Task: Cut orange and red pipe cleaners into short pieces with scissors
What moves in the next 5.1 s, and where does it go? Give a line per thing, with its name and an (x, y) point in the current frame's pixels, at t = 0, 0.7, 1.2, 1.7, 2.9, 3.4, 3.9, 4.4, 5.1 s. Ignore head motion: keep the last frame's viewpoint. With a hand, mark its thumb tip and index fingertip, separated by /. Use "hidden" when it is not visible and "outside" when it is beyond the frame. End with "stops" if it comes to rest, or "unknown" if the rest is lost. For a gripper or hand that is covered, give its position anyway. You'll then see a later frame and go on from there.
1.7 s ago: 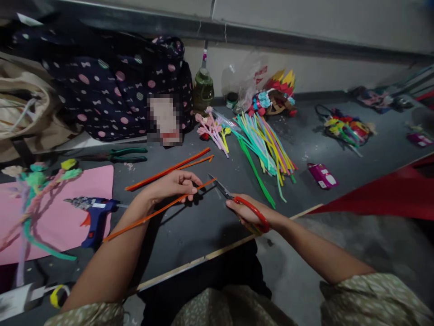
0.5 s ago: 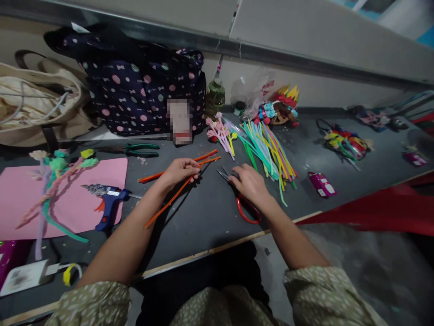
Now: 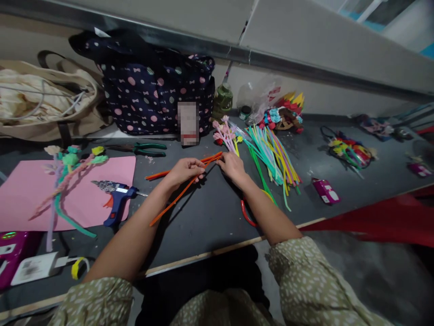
red and yellow handled scissors: (247, 210) (247, 210) (244, 199) (249, 199) (252, 217) (253, 215) (252, 214) stops
long orange pipe cleaner: (183, 193) (183, 194) (194, 206) (194, 213) (189, 221) stops
short orange pipe cleaner piece: (223, 162) (222, 163) (229, 191) stops
left hand: (208, 171)/(205, 169) (207, 173)/(205, 170) (215, 187)/(216, 183) (217, 195)/(219, 189) (216, 202)/(220, 196) (216, 205)/(221, 201) stops
right hand: (218, 161)/(221, 159) (227, 165)/(227, 167) (242, 192)/(241, 190) (253, 208)/(252, 189) (249, 220)/(245, 218) (247, 219)/(243, 217) (246, 219)/(243, 218) (243, 218)/(241, 217) (246, 219)/(238, 214)

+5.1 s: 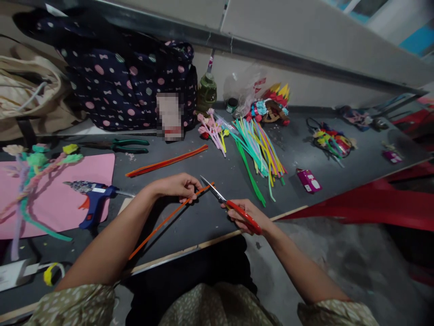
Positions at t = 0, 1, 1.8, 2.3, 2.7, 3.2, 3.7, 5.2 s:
red and yellow handled scissors: (229, 205) (232, 186) (227, 191) (227, 191) (227, 191) (227, 191) (228, 181) (234, 197)
long orange pipe cleaner: (172, 217) (172, 206) (171, 206) (171, 205) (171, 206) (172, 206) (173, 207) (177, 203)
short orange pipe cleaner piece: hidden (204, 157) (204, 157) (204, 158) (204, 163) (209, 169) (209, 169) hidden
left hand: (198, 199)/(204, 195) (196, 185)/(196, 181) (196, 186)/(197, 181) (195, 186)/(196, 182) (196, 187)/(197, 182) (197, 187)/(197, 182) (197, 187)/(198, 182) (202, 183)/(201, 180)
right hand: (228, 212)/(223, 208) (230, 190)/(231, 185) (211, 181)/(212, 183) (206, 157)/(206, 157) (212, 167)/(211, 166) (213, 165)/(210, 167) (234, 192)/(235, 179) (230, 202)/(226, 200)

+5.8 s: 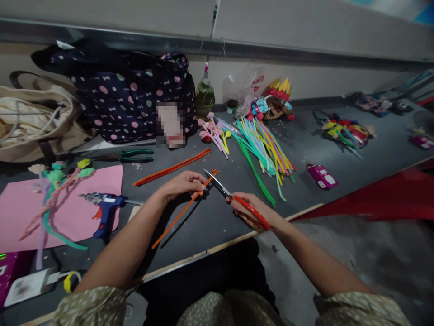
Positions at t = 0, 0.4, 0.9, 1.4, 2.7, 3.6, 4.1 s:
red and yellow handled scissors: (234, 197) (234, 197) (234, 196) (238, 193) hidden (228, 190) (229, 188)
long orange pipe cleaner: (184, 210) (183, 210) (184, 207) (185, 195) (176, 195) stops
left hand: (209, 189)/(208, 187) (209, 190)/(209, 188) (209, 188)/(208, 189) (207, 181)/(210, 180) (203, 179)/(203, 179) stops
right hand: (230, 201)/(228, 203) (229, 201)/(227, 203) (229, 199)/(228, 203) (234, 192)/(229, 200) unknown

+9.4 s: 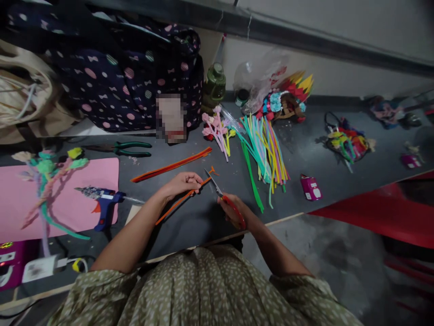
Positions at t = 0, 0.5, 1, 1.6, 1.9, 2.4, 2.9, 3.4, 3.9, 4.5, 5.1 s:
red and yellow handled scissors: (223, 197) (212, 199) (209, 204) (209, 204) (209, 204) (209, 202) (209, 202) (214, 202) (220, 203) (226, 205) (223, 205)
long orange pipe cleaner: (182, 199) (177, 190) (175, 192) (173, 194) (173, 194) (175, 195) (181, 197) (182, 195) (181, 198) stops
left hand: (204, 186)/(203, 184) (193, 174)/(192, 171) (192, 176)/(190, 172) (191, 178)/(190, 175) (191, 179)/(190, 175) (194, 181)/(192, 177) (193, 182)/(192, 175) (192, 183)/(193, 176) (193, 184)/(194, 178) (195, 185)/(194, 179) (198, 190)/(198, 185)
right hand: (218, 200)/(220, 206) (212, 206)/(216, 200) (205, 164)/(211, 162) (210, 157)/(210, 157) (217, 168)/(215, 168) (218, 191)/(215, 189) (215, 213)/(215, 194) (217, 211)/(215, 200) (219, 214)/(219, 203) (223, 217)/(218, 198) (218, 208)/(217, 205)

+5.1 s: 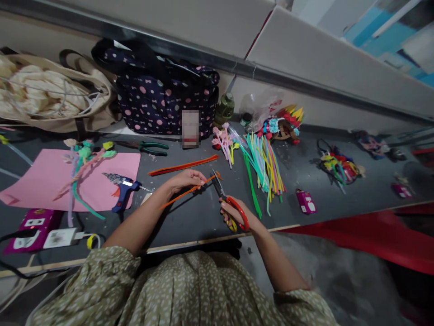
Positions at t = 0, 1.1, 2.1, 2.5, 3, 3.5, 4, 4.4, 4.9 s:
right hand: (221, 204)/(220, 203) (221, 201)/(219, 203) (219, 202)/(219, 202) (219, 201)/(222, 205) (219, 207)/(218, 203) (224, 212)/(220, 207) (223, 214)/(222, 214) stops

